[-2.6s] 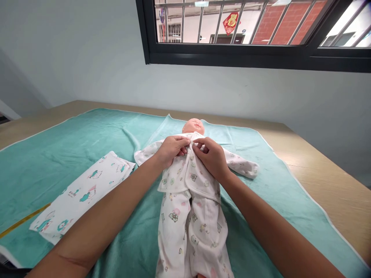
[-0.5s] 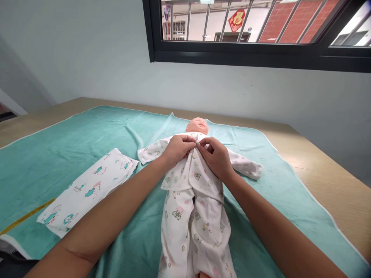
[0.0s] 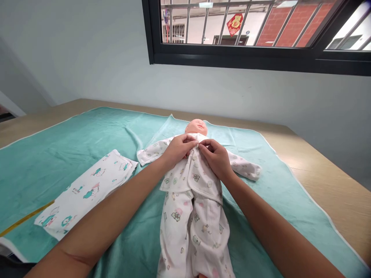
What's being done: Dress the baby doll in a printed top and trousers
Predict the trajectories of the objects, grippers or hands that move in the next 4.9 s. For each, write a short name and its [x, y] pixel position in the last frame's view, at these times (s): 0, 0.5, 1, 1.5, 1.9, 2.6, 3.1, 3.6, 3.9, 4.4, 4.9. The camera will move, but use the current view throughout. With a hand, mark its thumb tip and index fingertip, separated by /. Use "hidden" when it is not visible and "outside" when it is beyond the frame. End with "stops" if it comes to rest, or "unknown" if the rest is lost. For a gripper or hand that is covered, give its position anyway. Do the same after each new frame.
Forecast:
left hand: [199, 144]/[197, 145] [195, 144]/[196, 142] [194, 143]/[197, 143] [195, 134]/[196, 136] [201, 132]/[200, 138] [202, 127]/[201, 132] [201, 128]/[203, 132] [203, 130]/[202, 132] [204, 129]/[203, 135] [200, 131]/[201, 132] [197, 130]/[196, 127]
right hand: [201, 146]/[200, 147] [204, 144]/[201, 145] [196, 136]/[205, 142] [202, 135]/[205, 139] [203, 135]/[206, 139] [202, 128]/[204, 139] [205, 132]/[204, 138] [201, 134]/[202, 136] [202, 135]/[201, 136] [200, 135]/[202, 136] [200, 134]/[198, 134]

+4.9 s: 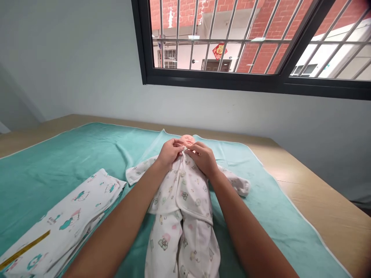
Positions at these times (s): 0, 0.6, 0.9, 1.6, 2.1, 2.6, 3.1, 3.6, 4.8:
left hand: [185, 147]/[184, 143] [186, 149]/[189, 145] [187, 147]/[195, 146] outside/[172, 252] [156, 214]/[156, 220] [154, 204]/[150, 215] [170, 230]/[158, 200] [168, 225]/[154, 215] [171, 215]/[179, 213]
right hand: [188, 151]/[186, 151] [201, 141]/[196, 151] [190, 145]/[185, 144] outside/[181, 268] [211, 222]/[208, 229] [211, 214]/[205, 206] [206, 222]/[209, 202] [214, 222]/[220, 227] [202, 223]/[193, 218]

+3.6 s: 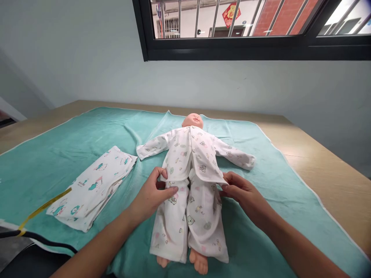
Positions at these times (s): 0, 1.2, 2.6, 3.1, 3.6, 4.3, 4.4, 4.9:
left hand: [178, 187]/[166, 180] [181, 179]/[188, 177] outside [186, 254]/[195, 220] [144, 193]/[150, 187] [161, 144]/[163, 135] [156, 143]/[159, 137] [152, 143]/[154, 135]
right hand: [220, 185]/[225, 190] [209, 185]/[201, 182] outside [202, 277]/[194, 247] [216, 237]/[204, 228] [233, 155]/[232, 149] [235, 155]/[235, 151] [239, 155]/[236, 149]

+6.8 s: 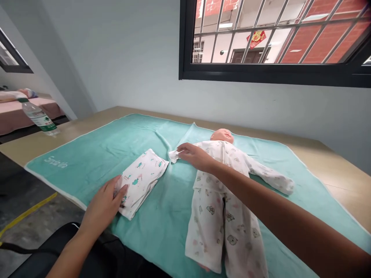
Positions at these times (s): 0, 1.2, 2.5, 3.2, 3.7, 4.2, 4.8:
folded white garment with teal print: [139, 181] [218, 190] outside stops
left hand: [123, 187]/[120, 177] [210, 197]/[202, 181] outside/[330, 263] [192, 159]/[191, 166] [198, 169]/[192, 172] stops
right hand: [179, 154]/[177, 150] [207, 142]/[202, 143] [315, 200]/[309, 195] [261, 173]/[258, 184] [249, 180]/[251, 192] [248, 182]/[250, 192] [248, 184]/[249, 191]

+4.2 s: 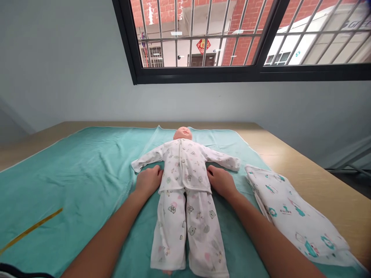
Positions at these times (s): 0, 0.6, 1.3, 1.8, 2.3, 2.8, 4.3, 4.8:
left hand: [161, 170]/[158, 176] [161, 171]/[158, 177] [161, 171]/[157, 178] [161, 171]/[157, 177] [161, 171]/[158, 176] [161, 170]/[158, 177] [181, 143]/[187, 135] [185, 141]/[187, 138]
right hand: [206, 170]/[210, 178] [206, 172]/[209, 177] [206, 172]/[209, 177] [206, 171]/[210, 178] [198, 142]/[201, 149] [176, 156]/[185, 161] [181, 138]/[187, 144] [183, 139]/[188, 143]

